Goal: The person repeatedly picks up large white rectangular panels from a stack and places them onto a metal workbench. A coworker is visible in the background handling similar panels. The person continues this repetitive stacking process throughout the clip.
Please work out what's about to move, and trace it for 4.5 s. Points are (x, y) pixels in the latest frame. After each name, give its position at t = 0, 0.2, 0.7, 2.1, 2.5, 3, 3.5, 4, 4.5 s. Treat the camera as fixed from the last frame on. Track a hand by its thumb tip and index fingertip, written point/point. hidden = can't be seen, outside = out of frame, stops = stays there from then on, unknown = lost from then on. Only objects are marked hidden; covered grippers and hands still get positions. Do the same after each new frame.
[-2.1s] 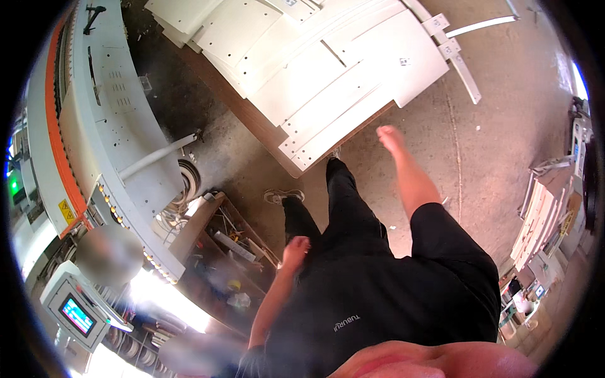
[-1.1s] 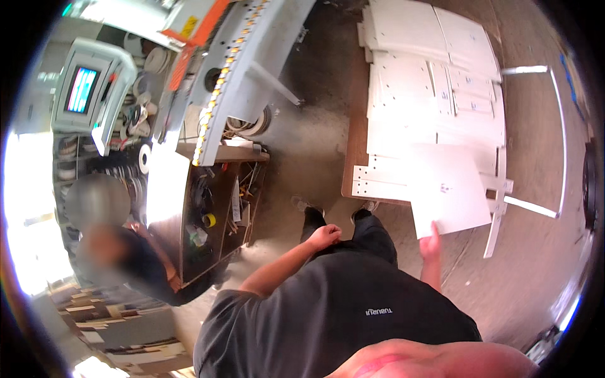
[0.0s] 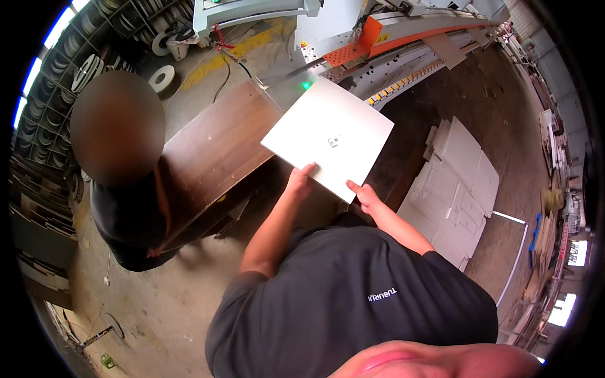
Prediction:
square white panel with sticker: (329, 138) (328, 123) (331, 101) (373, 80) (416, 63) stops
left hand: (315, 163)/(318, 160) (319, 167)/(318, 171) (292, 220)/(292, 221) (316, 214)/(312, 216) (329, 227)/(321, 231) (362, 239)/(361, 241) (376, 213)/(374, 216) (381, 226)/(374, 224) (378, 225)/(375, 225)
right hand: (348, 181)/(348, 181) (341, 162)/(346, 169) (333, 139)/(332, 149) (388, 110)/(384, 113) (378, 202)/(385, 200) (412, 204)/(415, 210) (417, 176)/(422, 179) (407, 181)/(412, 181) (398, 175)/(402, 175)

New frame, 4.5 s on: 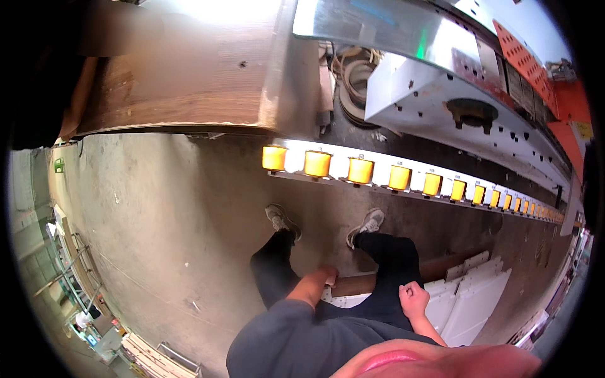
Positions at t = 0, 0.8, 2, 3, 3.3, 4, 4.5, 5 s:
large white panel with two holes: (480, 301) (480, 301) (473, 290) (469, 273) (473, 270) (452, 313) (491, 260) (514, 310)
left hand: (333, 286)/(331, 281) (339, 238)/(341, 234) (343, 231)/(348, 219) (377, 254)/(382, 239) (373, 316)/(391, 289) (295, 280)/(274, 211) (333, 233)/(296, 185) (403, 236)/(408, 197)
right hand: (402, 287)/(406, 292) (398, 252)/(402, 254) (460, 300)/(454, 291) (434, 310)/(439, 299) (439, 309)/(442, 293) (435, 278)/(438, 249) (465, 241)/(456, 233) (481, 241)/(472, 232)

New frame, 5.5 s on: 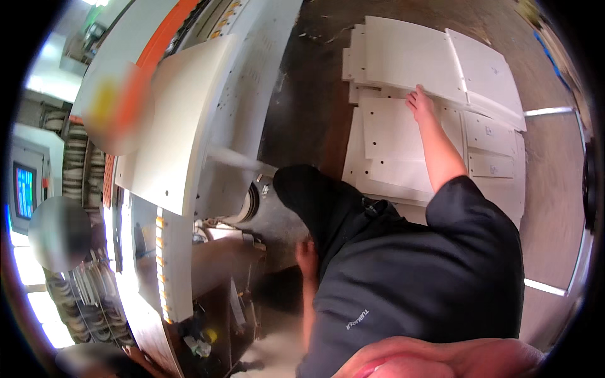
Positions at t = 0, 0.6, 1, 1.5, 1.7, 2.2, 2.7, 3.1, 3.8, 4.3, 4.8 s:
large white panel with two holes: (411, 59) (393, 76) (399, 85) (339, 99) (272, 153) (182, 274) (149, 267) (145, 258) (152, 228) (150, 190) (101, 22)
left hand: (308, 242)/(304, 238) (317, 234)/(317, 231) (321, 227)/(320, 224) (322, 239)/(313, 228) (324, 274)/(305, 246) (245, 328)/(239, 312) (203, 322)/(188, 327) (195, 314)/(182, 319) (193, 296)/(177, 300) (188, 258)/(171, 253) (138, 323)/(114, 311)
right hand: (413, 85)/(410, 89) (410, 105)/(403, 105) (415, 111)/(408, 107) (405, 148)/(391, 141) (378, 172)/(359, 162) (265, 246)/(247, 237) (213, 226)/(208, 211) (226, 243)/(192, 211) (225, 208)/(203, 181) (265, 210)/(255, 197) (360, 145)/(358, 139)

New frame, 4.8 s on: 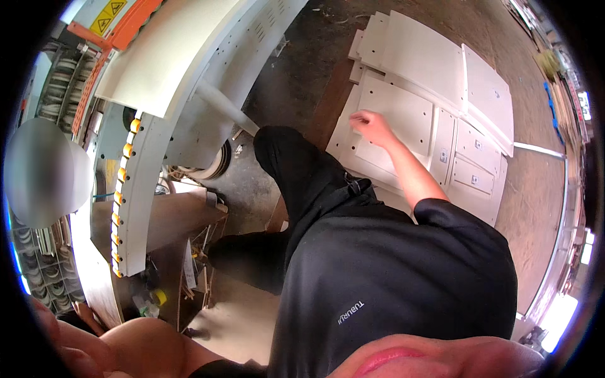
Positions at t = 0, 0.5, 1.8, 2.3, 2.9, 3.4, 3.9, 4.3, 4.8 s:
large white panel with two holes: (423, 59) (423, 59) (406, 69) (361, 50) (95, 271) (57, 288) (44, 235) hidden hidden
left hand: (69, 265)/(42, 242) (98, 365)/(64, 329) (290, 218)/(286, 213) (295, 215)/(287, 196) (211, 286)/(207, 267) (148, 276)/(131, 278) (145, 256)/(125, 259) (141, 215)/(119, 209) (240, 206)/(235, 199)
right hand: (355, 123)/(354, 117) (430, 80)/(424, 75) (420, 103)/(413, 98) (411, 119)/(396, 109) (264, 185)/(240, 163) (181, 150)/(189, 155) (181, 109)/(189, 119) (232, 99)/(233, 103) (395, 81)/(390, 84)

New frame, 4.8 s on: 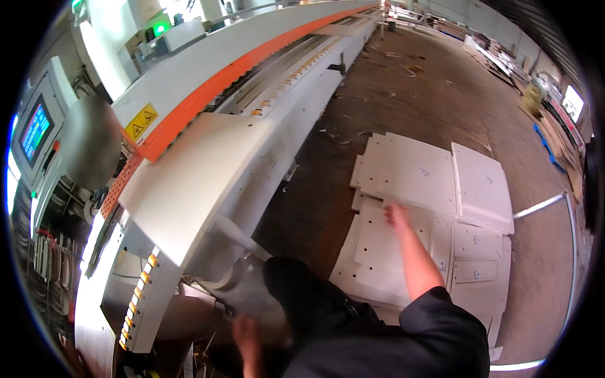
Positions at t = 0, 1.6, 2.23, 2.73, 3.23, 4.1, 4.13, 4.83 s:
white drilled panel with sticker: (421, 172) (421, 172) (421, 172) (421, 172) (386, 198) (223, 246) (209, 257) (109, 311)
left hand: (250, 321)/(245, 314) (291, 320)/(294, 315) (293, 322)/(295, 321) (296, 324)/(293, 318) (297, 329)/(293, 321) (258, 341)/(253, 326) (250, 347)/(245, 333) (155, 363)/(141, 355)

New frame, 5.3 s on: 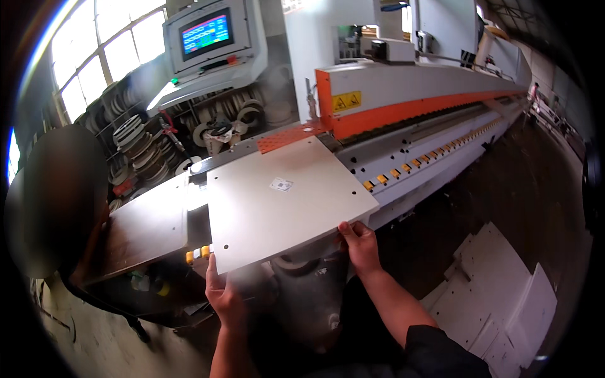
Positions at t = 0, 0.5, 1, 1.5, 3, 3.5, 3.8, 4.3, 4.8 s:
white drilled panel with sticker: (284, 200) (417, 202) (495, 133) stops
narrow white drilled panel: (458, 310) (458, 310) (458, 310) (442, 312) (317, 294) (250, 189) (256, 180) (285, 169) (326, 154)
left hand: (232, 270)/(214, 254) (275, 249)/(262, 230) (324, 324)/(327, 317) (331, 338)/(331, 333) (264, 290)/(271, 278) (222, 217)/(228, 200) (232, 212)/(239, 192) (255, 201)/(262, 179) (303, 187)/(303, 162)
right hand: (343, 222)/(341, 233) (352, 268)/(348, 272) (456, 317)/(474, 307) (445, 336)/(469, 320) (420, 249)/(404, 251) (367, 309)/(367, 305) (355, 324)/(357, 318) (350, 322)/(352, 317) (361, 314)/(360, 311)

